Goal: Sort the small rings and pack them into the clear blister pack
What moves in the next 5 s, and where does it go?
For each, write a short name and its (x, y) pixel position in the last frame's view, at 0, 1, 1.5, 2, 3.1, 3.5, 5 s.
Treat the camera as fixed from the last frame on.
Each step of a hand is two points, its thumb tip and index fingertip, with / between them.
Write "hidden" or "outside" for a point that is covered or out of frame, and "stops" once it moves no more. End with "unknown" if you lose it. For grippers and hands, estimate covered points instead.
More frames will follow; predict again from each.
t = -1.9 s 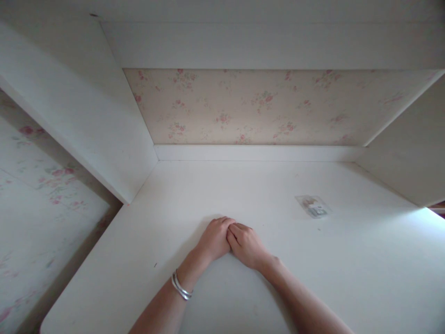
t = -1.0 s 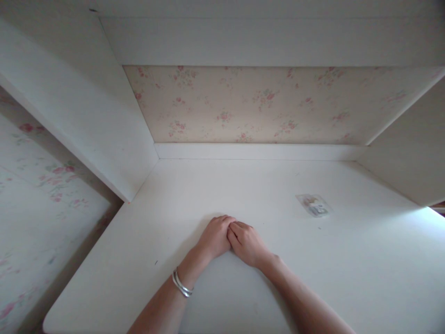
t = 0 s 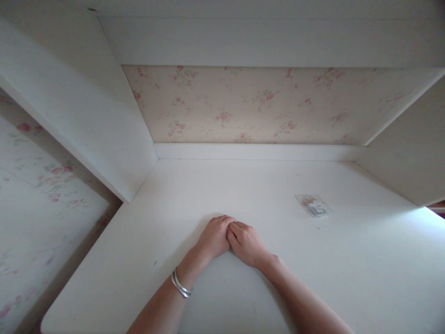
clear plastic blister pack: (314, 205) (303, 202) (232, 210) (232, 214) (247, 199) (251, 197) (229, 221)
bunch of small colored rings: (314, 205) (306, 204) (234, 212) (232, 216) (190, 189) stops
left hand: (229, 232)/(238, 225) (241, 231)/(240, 223) (227, 207)/(233, 198) (225, 206)/(238, 209) (197, 179)/(193, 184) (194, 178)/(180, 175) (225, 211)/(221, 202)
right hand: (228, 230)/(226, 237) (296, 202)/(309, 197) (238, 217)/(240, 199) (236, 223)/(234, 205) (253, 206)/(242, 203) (256, 205)/(246, 199) (229, 234)/(230, 211)

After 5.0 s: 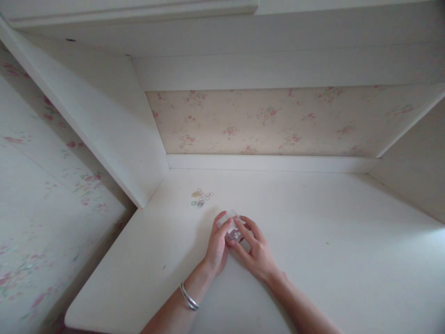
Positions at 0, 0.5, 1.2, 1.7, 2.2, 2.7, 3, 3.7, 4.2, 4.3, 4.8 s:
clear plastic blister pack: (234, 229) (234, 229) (233, 230) (233, 230) (235, 229) (241, 233) (241, 235) (240, 239) (242, 230) (246, 225) (243, 217)
left hand: (230, 220)/(227, 211) (232, 221)/(230, 212) (231, 221)/(229, 212) (231, 221)/(228, 213) (230, 221)/(226, 216) (239, 225)/(237, 218) (234, 222)/(237, 220) (237, 223)/(239, 223) (238, 222)/(235, 214) (244, 226)/(243, 220) (237, 223)/(239, 228)
right hand: (234, 243)/(235, 220) (233, 244)/(233, 221) (233, 244)/(235, 220) (232, 244)/(234, 221) (240, 239)/(240, 219) (251, 224)/(244, 216) (250, 224)/(244, 217) (250, 225)/(244, 221) (253, 219)/(249, 215) (258, 216)/(254, 213) (246, 225)/(252, 207)

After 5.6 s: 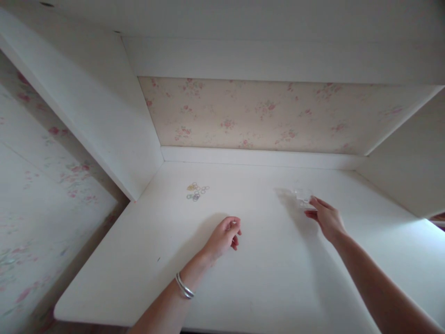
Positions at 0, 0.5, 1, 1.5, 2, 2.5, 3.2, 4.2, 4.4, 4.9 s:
clear plastic blister pack: (303, 199) (308, 200) (313, 201) stops
bunch of small colored rings: (196, 192) (196, 192) (196, 192) (196, 192) (202, 190) (202, 188) hidden (242, 201) (249, 203) (248, 201)
left hand: (240, 223)/(242, 223) (241, 223)/(242, 224) (243, 226)/(244, 227) (242, 227)/(244, 231) (203, 195)/(202, 188) (200, 187)/(200, 187) (227, 196)/(221, 188) (237, 202)/(239, 194) (249, 208)/(249, 198) (242, 195)/(245, 194)

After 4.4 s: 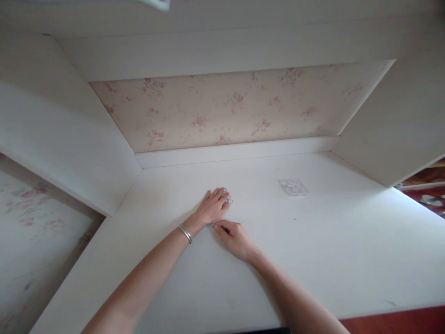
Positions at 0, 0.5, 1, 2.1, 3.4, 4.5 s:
small yellow ring: hidden (233, 205) (233, 205) (233, 205) (234, 205) (209, 239)
left hand: (229, 204)/(229, 194) (220, 192)/(224, 191) (226, 202)/(230, 201) (212, 206)/(213, 203) (232, 204)/(234, 207) (201, 232)/(206, 231)
right hand: (217, 227)/(214, 234) (218, 228)/(214, 235) (218, 229)/(214, 236) (217, 228)/(214, 234) (244, 205)/(240, 206) (232, 217)/(230, 219)

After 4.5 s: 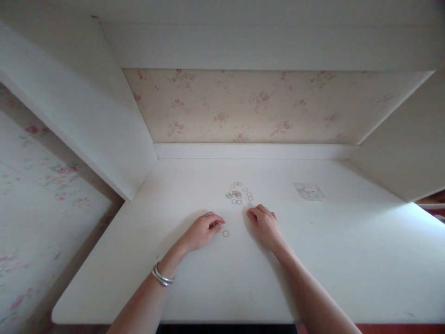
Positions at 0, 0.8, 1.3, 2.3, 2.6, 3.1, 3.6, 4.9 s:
left hand: (222, 225)/(226, 225) (219, 218)/(222, 218) (220, 218)/(222, 218) (229, 193)/(229, 193) (228, 193)/(229, 194) (230, 207)/(229, 210) (227, 229)/(227, 231) (228, 234)/(229, 237)
right hand: (250, 214)/(247, 216) (229, 235)/(225, 238) (230, 234)/(226, 238) (238, 228)/(231, 229) (239, 224)/(233, 225) (242, 220)/(236, 221) (240, 222)/(234, 223) (240, 211)/(236, 212)

